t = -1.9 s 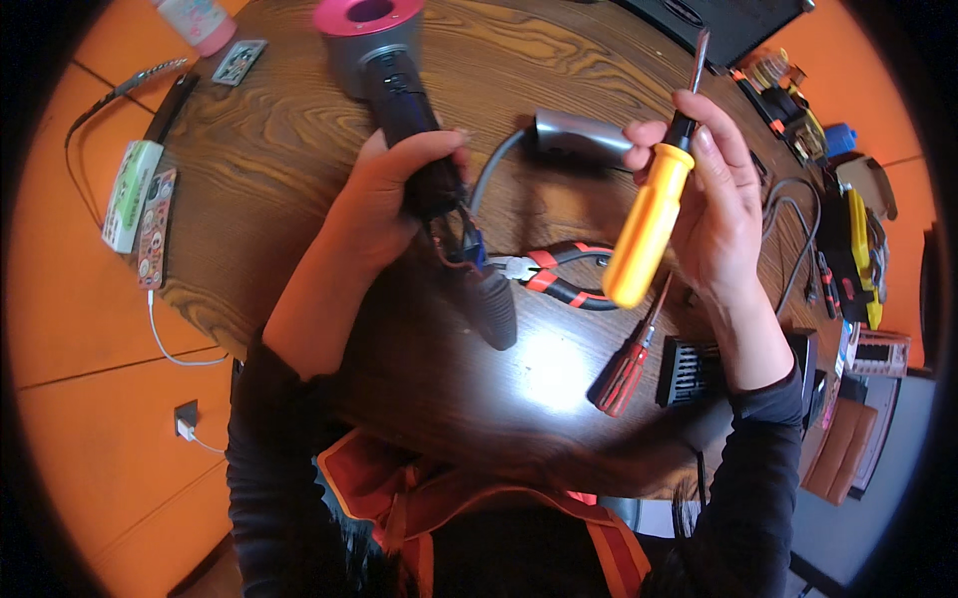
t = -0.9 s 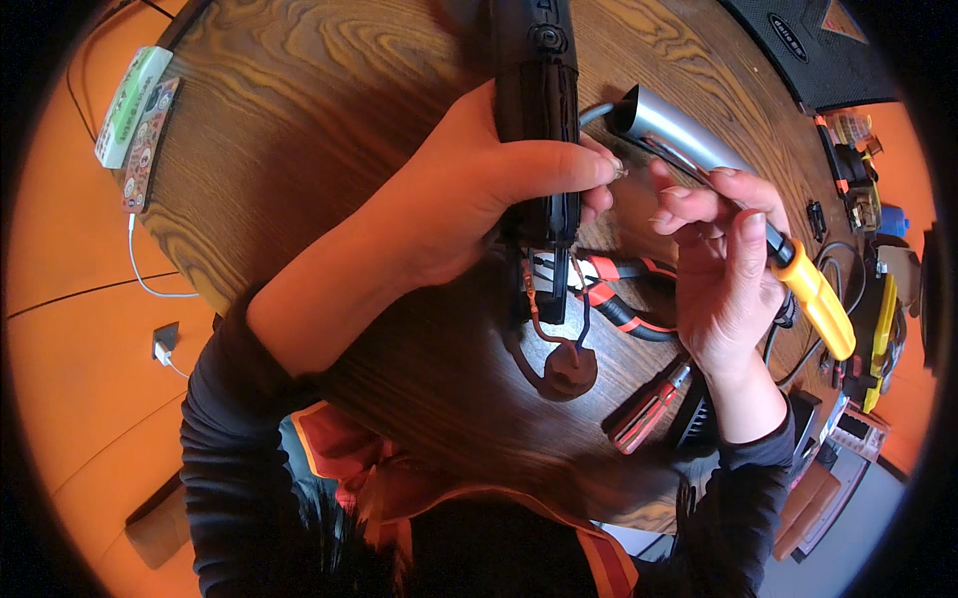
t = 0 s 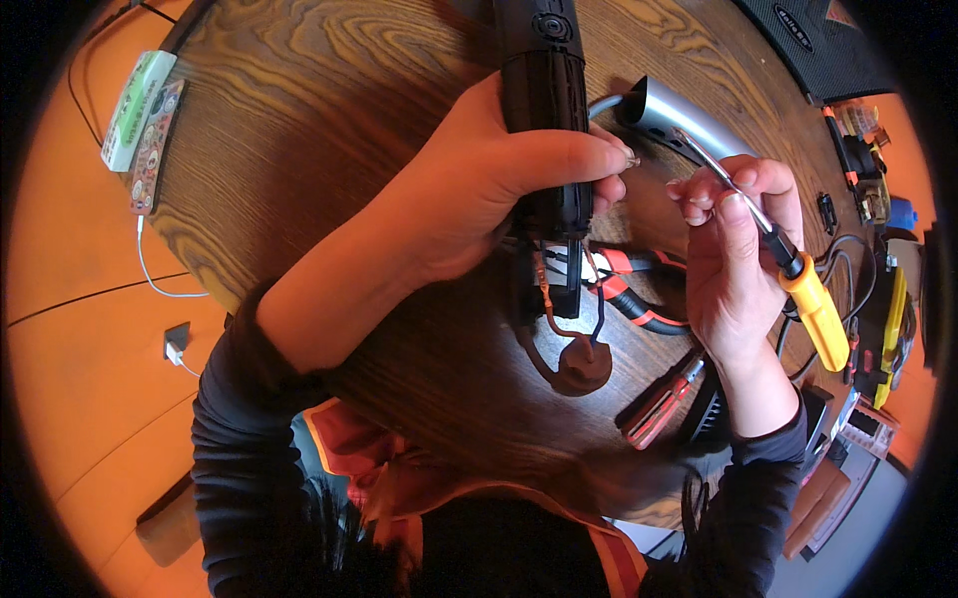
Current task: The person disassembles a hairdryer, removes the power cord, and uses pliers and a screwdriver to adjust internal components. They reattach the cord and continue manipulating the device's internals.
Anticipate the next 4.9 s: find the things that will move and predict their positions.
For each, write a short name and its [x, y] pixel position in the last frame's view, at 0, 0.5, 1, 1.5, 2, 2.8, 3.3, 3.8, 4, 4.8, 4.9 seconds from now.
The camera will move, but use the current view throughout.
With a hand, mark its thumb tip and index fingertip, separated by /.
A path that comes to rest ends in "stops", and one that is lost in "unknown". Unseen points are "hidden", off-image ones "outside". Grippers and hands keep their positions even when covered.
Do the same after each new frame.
pink and black hairdryer: [545, 72] [545, 73] [551, 78] [549, 78] [549, 75] [553, 69] [556, 71] [560, 70] [570, 80] [556, 66] [562, 73]
yellow-handled screwdriver: [796, 272] [803, 210] [799, 220] [801, 231] [823, 235] [790, 323] [775, 347] [781, 329] [806, 266] [747, 239] [739, 217]
tiny silver screw: [633, 160] [634, 164] [637, 170] [635, 169] [652, 161] [615, 212] [618, 214] hidden hidden hidden hidden
left hand: [622, 162]/[600, 105] [626, 161]/[600, 104] [630, 171]/[608, 113] [628, 170]/[611, 125] [624, 153]/[619, 127] [631, 144]/[628, 113] [634, 151]/[633, 119] [631, 152]/[632, 117] [636, 159]/[633, 124] [617, 112]/[606, 114] [620, 120]/[609, 117]
right hand: [732, 206]/[738, 182] [736, 185]/[725, 180] [721, 180]/[721, 181] [718, 180]/[725, 179] [737, 187]/[741, 186] [660, 260]/[691, 244] [643, 274]/[672, 255] [654, 259]/[694, 239] [669, 237]/[772, 158] [619, 212]/[663, 205] [616, 205]/[660, 200]

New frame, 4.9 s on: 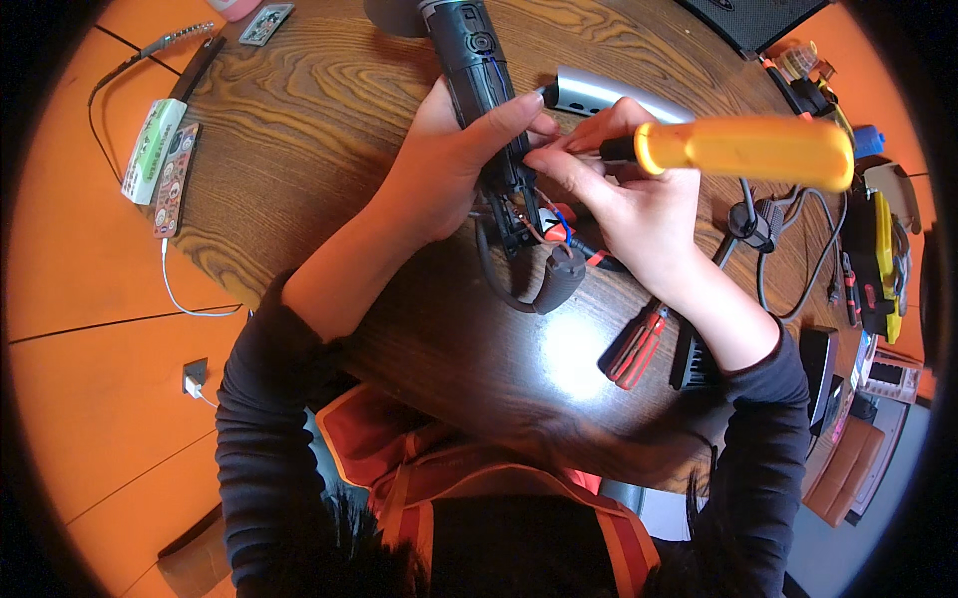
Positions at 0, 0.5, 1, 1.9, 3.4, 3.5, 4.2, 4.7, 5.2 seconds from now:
pink and black hairdryer: [482, 78] [461, 69] [473, 77] [476, 74] [324, 40] [327, 44] [319, 50] stops
yellow-handled screwdriver: [648, 148] [670, 155] [689, 132] [675, 169] [538, 141] [539, 141] [533, 147] [529, 146] [523, 141]
left hand: [527, 99]/[528, 103] [512, 88]/[516, 92] [522, 95]/[532, 114] [538, 133]/[518, 97] [377, 28]/[367, 44] [385, 27]/[377, 48] [367, 27]/[360, 39] [327, 25]/[349, 47] [330, 27]/[346, 46]
right hand: [540, 163]/[578, 153] [572, 143]/[569, 140] [572, 141]/[582, 135] [574, 146]/[584, 135] [567, 175]/[578, 138] [564, 175]/[581, 144] [564, 175]/[583, 161] [565, 183]/[573, 154] [561, 186]/[572, 145]

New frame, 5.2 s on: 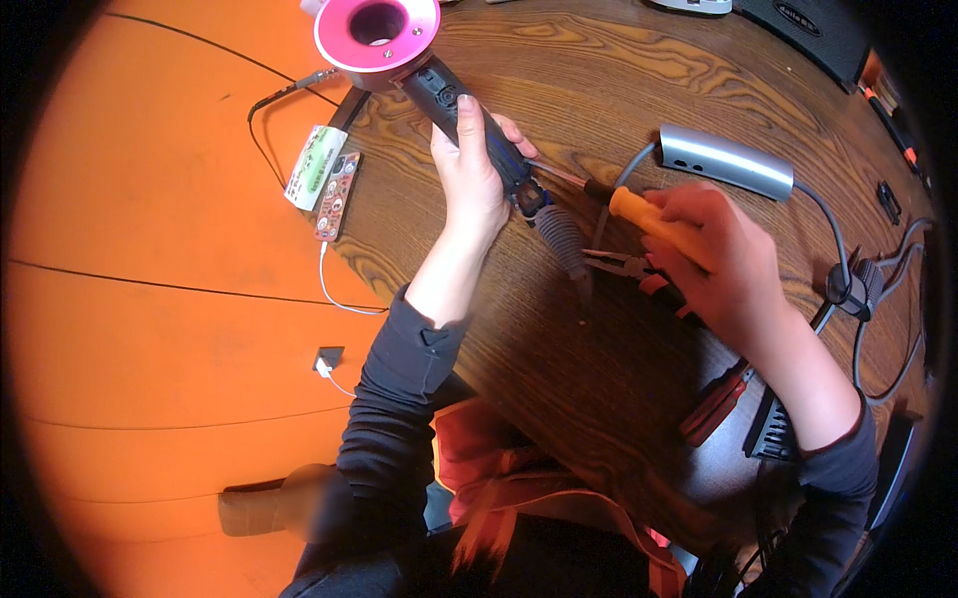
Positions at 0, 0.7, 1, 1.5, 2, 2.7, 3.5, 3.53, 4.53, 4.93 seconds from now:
pink and black hairdryer: [454, 109] [471, 107] [475, 107] [465, 106] [469, 108] [474, 110] stops
yellow-handled screwdriver: [620, 200] [629, 191] [632, 189] [621, 177] [633, 183] stops
left hand: [461, 95]/[479, 108] [487, 97]/[495, 112] stops
right hand: [654, 241]/[660, 204] [683, 222]/[695, 198] [696, 210]/[710, 187] [690, 208]/[701, 189] [694, 209]/[710, 172] [695, 211]/[704, 178] [696, 215]/[706, 174] [695, 214]/[707, 171] [682, 221]/[699, 189] [684, 221]/[703, 191]

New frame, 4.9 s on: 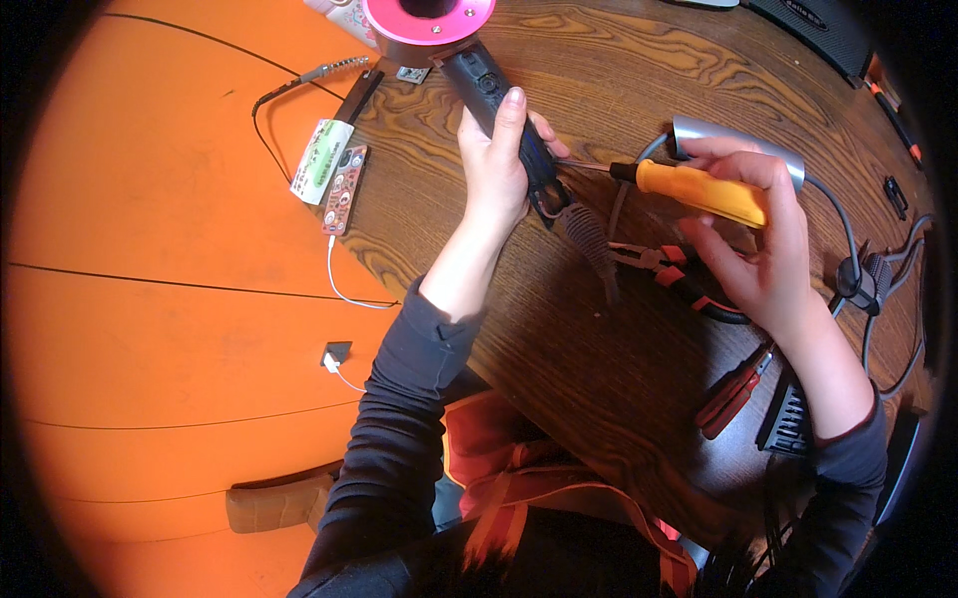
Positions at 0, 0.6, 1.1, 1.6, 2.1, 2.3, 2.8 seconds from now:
pink and black hairdryer: [493, 99] [497, 101] [488, 95] [464, 86] [470, 88] [467, 87] [475, 94]
yellow-handled screwdriver: [645, 175] [655, 176] [668, 163] [837, 252] [794, 276] [787, 283] [792, 276]
left hand: [516, 90]/[519, 100] [516, 91]/[522, 103] [503, 83]/[517, 99] [479, 80]/[504, 97] [485, 86]/[508, 97] stops
right hand: [700, 213]/[719, 184] [707, 201]/[724, 178] [730, 169]/[741, 164] [885, 233]/[880, 235] [801, 324]/[813, 303] [791, 332]/[799, 310] [707, 474]/[742, 490]

